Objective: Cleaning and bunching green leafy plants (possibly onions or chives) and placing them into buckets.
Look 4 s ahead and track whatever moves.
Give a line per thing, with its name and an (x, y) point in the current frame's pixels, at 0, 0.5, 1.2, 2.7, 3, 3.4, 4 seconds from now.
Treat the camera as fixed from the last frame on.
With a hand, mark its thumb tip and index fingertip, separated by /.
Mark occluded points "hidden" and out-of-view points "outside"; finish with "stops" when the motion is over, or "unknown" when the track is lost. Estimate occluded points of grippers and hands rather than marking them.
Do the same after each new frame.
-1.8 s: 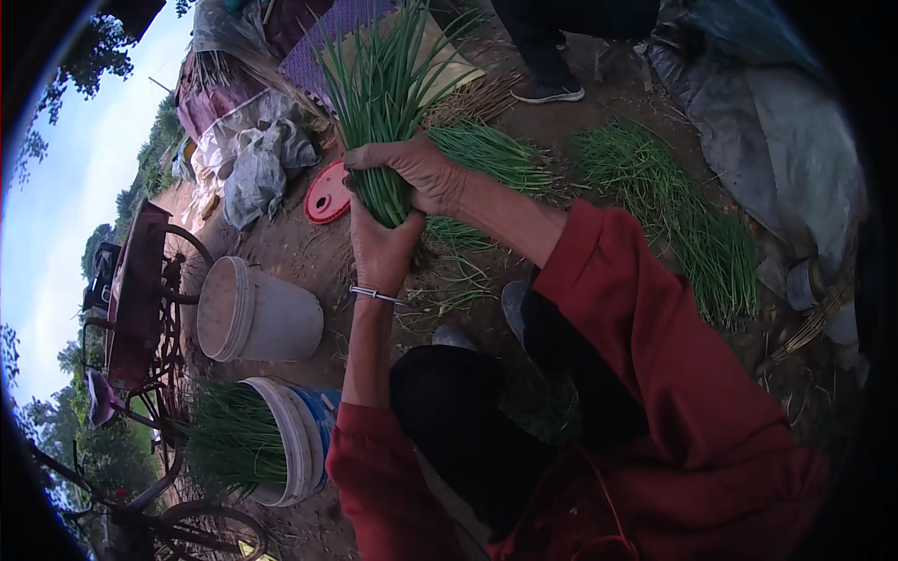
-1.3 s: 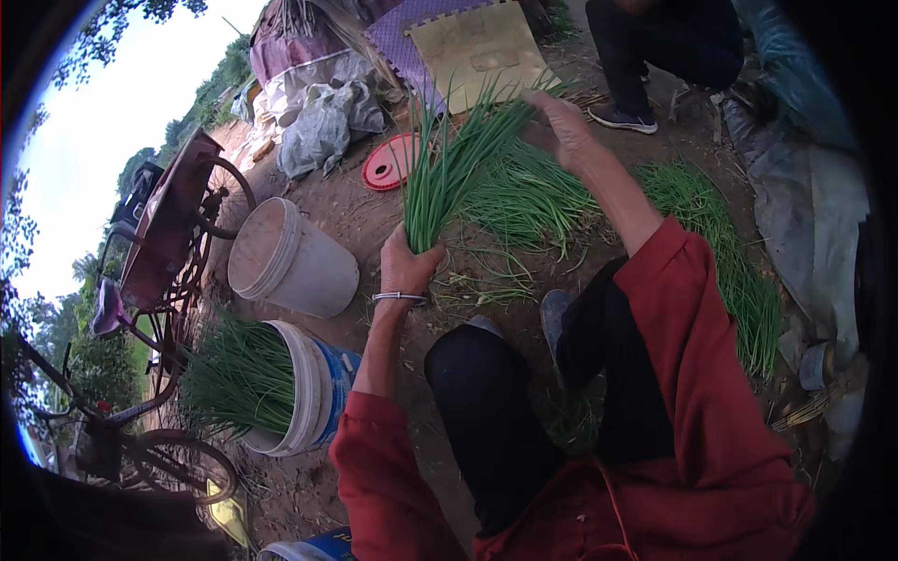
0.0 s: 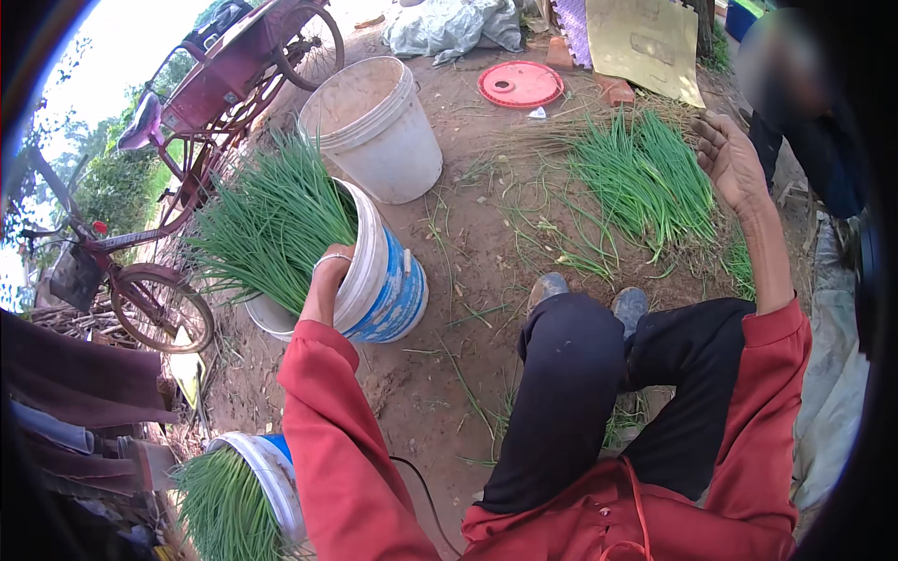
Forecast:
thick bunch of green onions: (288, 245) (279, 236) (274, 219) hidden hidden hidden hidden
left hand: (363, 248)/(347, 262) (345, 227)/(334, 246) (321, 232)/(318, 244) (569, 242)/(574, 249) (559, 234)/(563, 242) (575, 245)/(576, 249) (557, 231)/(556, 232)
right hand: (709, 113)/(702, 112) (693, 111)/(687, 113) (738, 122)/(731, 121) (606, 268)/(609, 271) (609, 273)/(613, 273) (605, 266)/(607, 266) (613, 260)/(612, 266)

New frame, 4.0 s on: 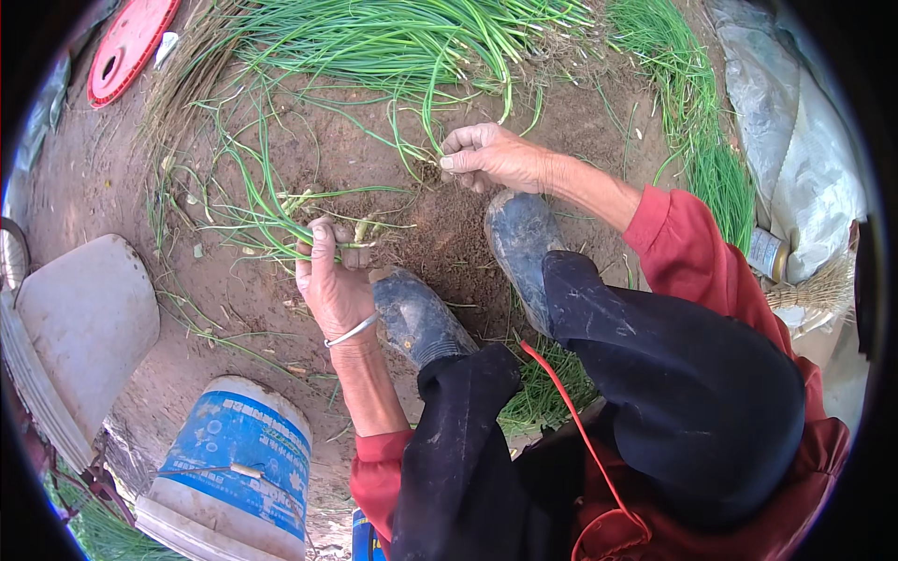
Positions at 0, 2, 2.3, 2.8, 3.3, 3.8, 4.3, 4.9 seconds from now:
small bunch of thin green onions: (274, 224) (274, 210) (251, 248) (260, 215) (280, 226) (326, 214) (360, 168) (739, 184)
left hand: (317, 228)/(319, 221) (308, 231)/(321, 208) (274, 259)/(282, 242) (288, 236)/(268, 238) (312, 212)/(334, 196) (354, 214)/(373, 178) (442, 194)/(469, 165) (244, 353)/(255, 307)
right hand: (442, 161)/(443, 163) (440, 225)/(444, 216) (447, 184)/(449, 181) (446, 171)/(449, 174) (432, 170)/(413, 162) (432, 237)/(424, 220) (477, 253)/(478, 214) (744, 216)/(738, 220)

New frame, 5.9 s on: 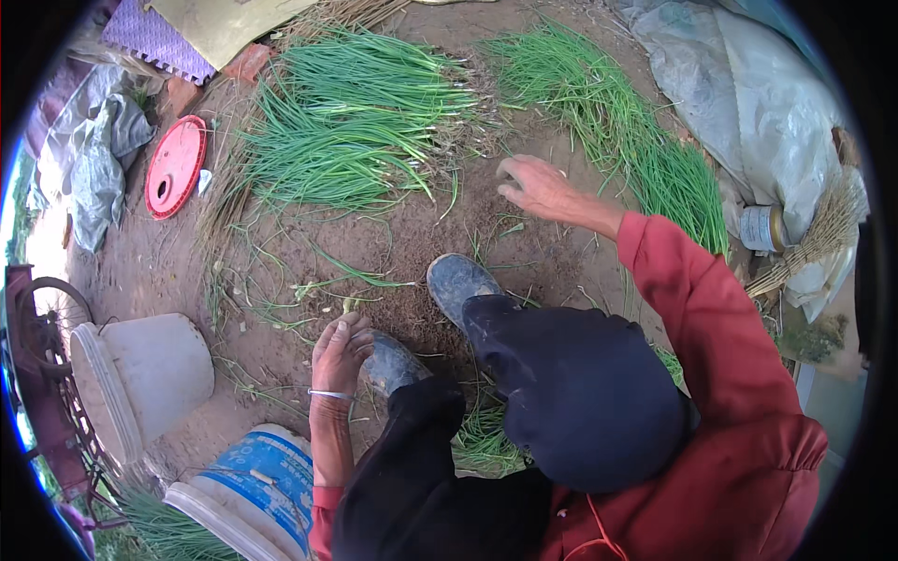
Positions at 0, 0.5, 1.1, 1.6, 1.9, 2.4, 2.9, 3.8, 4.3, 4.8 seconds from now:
bunch of green onions with roots: hidden hidden hidden hidden hidden hidden (322, 248) (268, 375) (316, 287) (282, 318)
loose heap of green onions: (337, 168) (337, 170) (320, 226) (310, 222) (315, 229) (301, 241) stops
left hand: (337, 322)/(350, 313) (353, 258)/(366, 255) (368, 254)/(356, 267) (348, 256)/(347, 251) (337, 271)/(334, 269) (324, 292)/(317, 285) (365, 255)/(355, 255) (284, 344)/(285, 345) (350, 295)/(348, 306) (305, 309)/(307, 311)
right hand: (506, 190)/(508, 175) (398, 195)/(400, 172) (374, 174)/(380, 164) (353, 239)/(364, 231) (391, 177)/(400, 156) (363, 232)/(368, 222) (343, 238)/(355, 237) (353, 308)/(353, 302) (363, 293)/(365, 284) (368, 277)/(382, 270)

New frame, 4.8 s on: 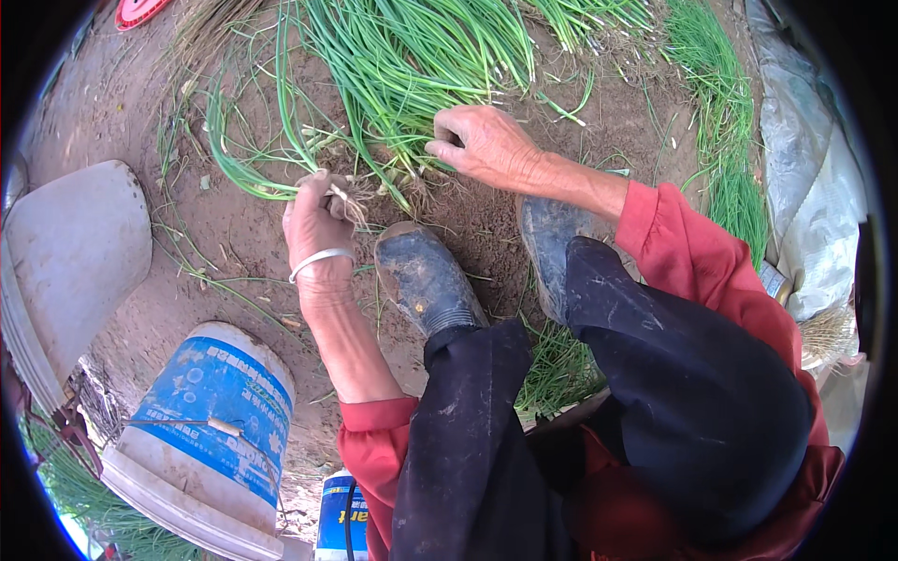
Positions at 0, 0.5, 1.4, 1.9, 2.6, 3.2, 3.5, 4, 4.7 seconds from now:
bunch of green onions with roots: (278, 180) (334, 146) (263, 217) (278, 180) (93, 144) hidden (303, 140) (341, 147) (333, 163)
empty white plastic bucket: (72, 264) (72, 264) (72, 264) (72, 264) (47, 266) (54, 263) stops
left hand: (321, 172)/(319, 174) (384, 187)/(363, 187) (310, 234)/(311, 240) (329, 200)/(347, 192) (78, 250)/(67, 252) (33, 315)/(40, 282) (353, 143)/(379, 130) (388, 164)/(397, 156) (392, 167)/(404, 164)
right hand: (432, 149)/(452, 146) (424, 153)/(432, 133) (454, 140)/(467, 126) (435, 147)/(446, 152) (478, 151)/(482, 158) (196, 95)/(188, 136) (421, 89)/(411, 106) (451, 171)/(459, 175) (453, 135)/(459, 138)

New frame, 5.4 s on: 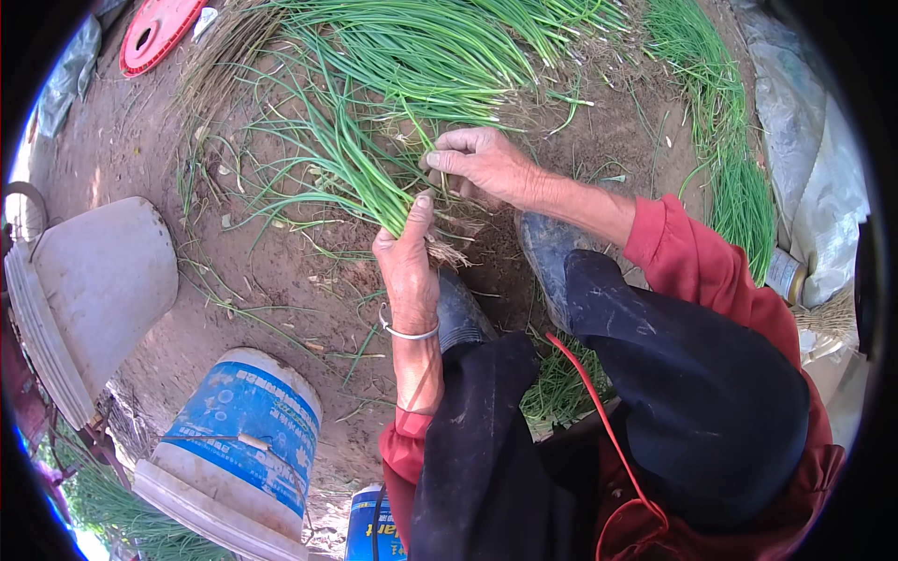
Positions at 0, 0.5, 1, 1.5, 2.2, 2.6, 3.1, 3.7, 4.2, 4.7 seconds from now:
bunch of green onions with roots: (365, 185) (338, 211) (334, 208) (283, 247) (278, 241) (367, 193) (371, 192) (317, 234) (332, 226) (297, 251)
left hand: (421, 201)/(421, 195) (384, 213)/(389, 206) (389, 212)/(391, 206) (343, 225)/(347, 209) (339, 224)/(347, 208) (427, 184)/(434, 175) (427, 194)/(437, 186) (365, 219)/(374, 202) (396, 213)/(403, 204) (375, 223)/(368, 209)
right hand: (432, 159)/(435, 167) (456, 198)/(467, 184) (443, 219)/(450, 204) (500, 112)/(500, 101) (503, 96)/(502, 88) (485, 145)/(491, 138) (484, 159)/(495, 151) (457, 154)/(462, 146) (459, 167)/(466, 162) (499, 148)/(504, 138)

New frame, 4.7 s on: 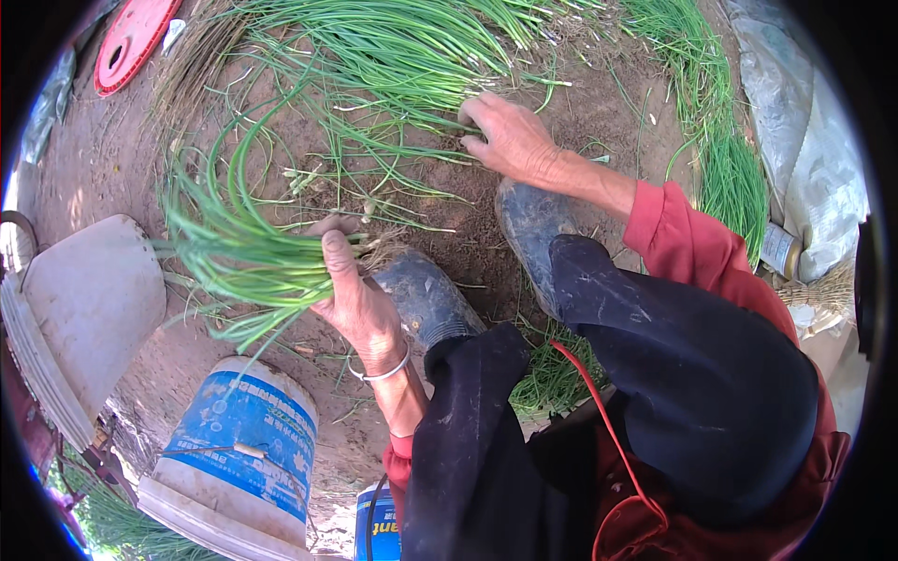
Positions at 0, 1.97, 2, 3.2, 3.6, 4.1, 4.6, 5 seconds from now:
bunch of green onions with roots: (267, 264) (256, 286) (253, 286) (322, 188) (324, 190) (243, 277) (335, 185) (336, 187)
left hand: (341, 228)/(335, 214) (312, 255)/(314, 233) (312, 253)/(314, 232) (388, 189)/(381, 179) (382, 195)/(382, 183) (272, 290)/(264, 263) (413, 179)/(405, 171) (412, 201)/(401, 190)
right hand: (469, 138)/(473, 127) (455, 110)/(459, 94) (450, 118)/(453, 103) (459, 125)/(473, 129) (442, 158)/(448, 141) (480, 113)/(486, 110) (436, 178)/(438, 184) (432, 162)/(442, 179)

